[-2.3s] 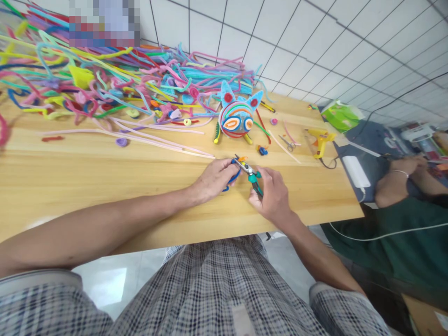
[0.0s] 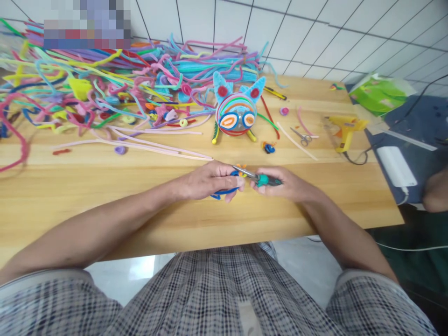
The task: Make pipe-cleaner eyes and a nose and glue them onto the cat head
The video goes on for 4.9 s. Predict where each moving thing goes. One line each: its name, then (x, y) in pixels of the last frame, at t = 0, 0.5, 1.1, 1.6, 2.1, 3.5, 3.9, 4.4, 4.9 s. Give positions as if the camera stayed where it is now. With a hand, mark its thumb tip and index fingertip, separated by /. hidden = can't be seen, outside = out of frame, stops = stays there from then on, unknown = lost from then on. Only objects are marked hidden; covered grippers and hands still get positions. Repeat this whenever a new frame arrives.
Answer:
green-handled needle-nose pliers: (260, 179) (260, 175) (261, 168) (259, 175) (261, 172) (254, 177) (257, 173) (257, 174) (264, 178)
blue pipe-cleaner coil with curled tail: (232, 185) (230, 182) (226, 172) (221, 176) (232, 163) (221, 156) (223, 159) (223, 156) (225, 162)
left hand: (250, 185)/(231, 198) (249, 180)/(236, 189) (239, 169)/(227, 174) (236, 177)/(218, 181) (242, 176)/(226, 171) (240, 163)/(232, 174) (245, 168)/(235, 175) (243, 166)/(236, 178) (242, 172)/(239, 184)
right hand: (256, 192)/(254, 188) (255, 187)/(252, 178) (260, 175)/(252, 165) (261, 178)/(251, 173) (256, 180)/(256, 179) (255, 184)/(249, 177) (256, 182)/(250, 176) (257, 181)/(251, 176) (263, 192)/(254, 188)

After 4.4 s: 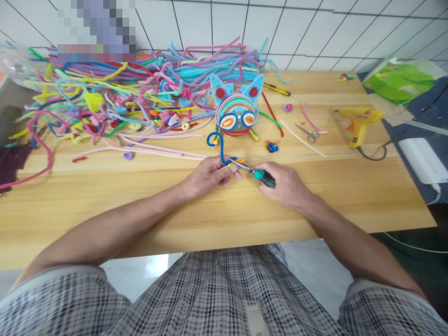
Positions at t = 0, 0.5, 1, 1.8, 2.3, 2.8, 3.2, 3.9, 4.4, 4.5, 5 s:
green-handled needle-nose pliers: (257, 174) (263, 178) (265, 174) (314, 149) (293, 174) (296, 169) (282, 178) (281, 187) (278, 184) (278, 185) (307, 170)
blue pipe-cleaner coil with curled tail: (223, 157) (225, 163) (223, 156) (227, 159) (229, 161) (226, 164) (226, 163) (230, 162) (226, 158) (226, 158) (234, 158)
small orange pipe-cleaner scrap: (241, 160) hidden hidden (308, 122) (333, 160) (354, 193) (369, 215) (340, 170) hidden hidden hidden
left hand: (243, 166)/(238, 178) (242, 172)/(240, 184) (241, 166)/(236, 181) (238, 171)/(229, 185) (241, 176)/(242, 172) (246, 178)/(240, 168) (245, 176)/(238, 167) (246, 176)/(239, 169) (236, 170)/(238, 157) (233, 169)/(237, 159) (238, 168)/(231, 161)
right hand: (260, 181)/(253, 176) (265, 192)/(257, 188) (261, 189)/(252, 182) (305, 165)/(296, 158) (296, 182)/(286, 168) (296, 174)/(290, 168) (279, 181)/(278, 169) (336, 156)/(335, 157) (283, 200)/(289, 171) (281, 200)/(288, 171) (298, 177)/(296, 174)

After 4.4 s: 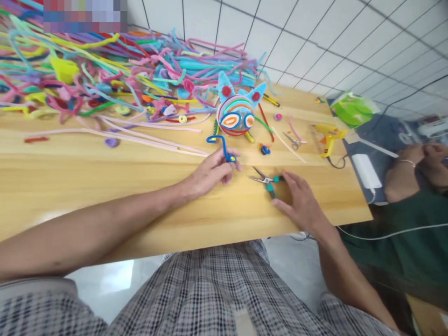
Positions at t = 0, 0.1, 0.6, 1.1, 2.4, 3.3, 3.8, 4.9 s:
green-handled needle-nose pliers: (271, 183) (270, 184) (304, 170) (265, 151) (266, 167) (255, 173) (264, 181) (270, 171)
blue pipe-cleaner coil with curled tail: (227, 155) (226, 156) (235, 156) (240, 162) (226, 153) (226, 158) (231, 163) (231, 160)
left hand: (237, 168)/(237, 156) (234, 166)/(236, 157) (239, 165)/(231, 159) (248, 173)/(236, 166) (233, 157)/(224, 155) (246, 161)/(234, 171) (251, 168)/(239, 182) (239, 162)/(234, 176)
right hand: (271, 199)/(277, 173) (269, 199)/(276, 173) (291, 177)/(286, 175) (243, 163)/(250, 157) (262, 175)/(265, 155) (256, 183)/(253, 172) (259, 197)/(253, 194) (270, 184)/(270, 163)

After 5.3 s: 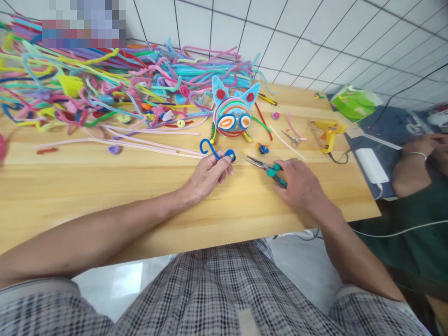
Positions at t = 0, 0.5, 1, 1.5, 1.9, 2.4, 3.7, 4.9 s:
green-handled needle-nose pliers: (272, 171) (253, 168) (252, 171) (252, 172) (251, 173) (252, 175) (341, 177) (341, 178)
blue pipe-cleaner coil with curled tail: (225, 156) (225, 160) (226, 162) (228, 164) (228, 165) (230, 168) (235, 162) (246, 158)
left hand: (233, 157)/(229, 168) (238, 163)/(234, 170) (235, 166)/(238, 176) (239, 168)/(240, 181) (237, 172)/(239, 182) (242, 174)/(241, 182) (247, 170)/(233, 169) (248, 177)/(237, 167)
right hand: (275, 181)/(271, 164) (257, 177)/(255, 158) (255, 178)/(254, 158) (254, 179)/(254, 158) (252, 180)/(252, 161) (253, 180)/(250, 171) (328, 175)/(334, 172) (247, 164)/(241, 155)

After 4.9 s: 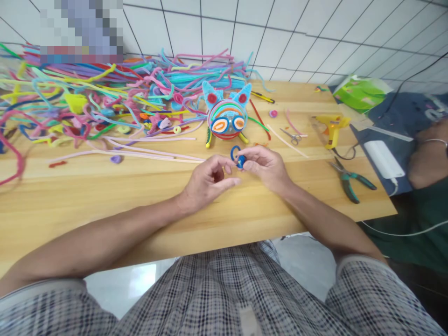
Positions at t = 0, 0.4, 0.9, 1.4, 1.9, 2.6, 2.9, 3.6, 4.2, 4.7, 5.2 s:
blue pipe-cleaner coil with curled tail: (240, 161) (235, 164) (235, 165) (237, 169) (238, 172) (237, 170) (236, 169) (236, 169) (237, 175) stops
left hand: (243, 180)/(232, 170) (232, 172)/(231, 164) (229, 171)/(231, 172) (232, 174)/(227, 180) (232, 172)/(230, 179) (231, 171)/(232, 174) (231, 172)/(230, 175) stops
right hand: (241, 167)/(236, 157) (231, 171)/(236, 160) (232, 167)/(238, 162) (235, 172)/(235, 166) (238, 174)/(235, 169) (235, 171)/(236, 167) (238, 170)/(235, 168) (235, 169)/(235, 162) (237, 172)/(232, 172) (231, 173)/(237, 168) (231, 172)/(234, 165)

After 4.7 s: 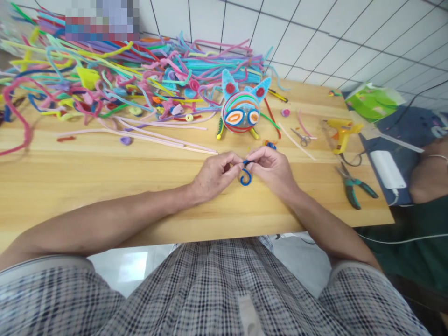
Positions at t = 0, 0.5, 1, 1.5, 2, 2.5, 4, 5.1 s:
left hand: (241, 166)/(241, 171) (242, 165)/(240, 170) (243, 166)/(243, 170) (243, 170)/(241, 173) (247, 165)/(245, 167) (251, 167)/(245, 172) (250, 166)/(245, 166) (251, 163)/(241, 166)

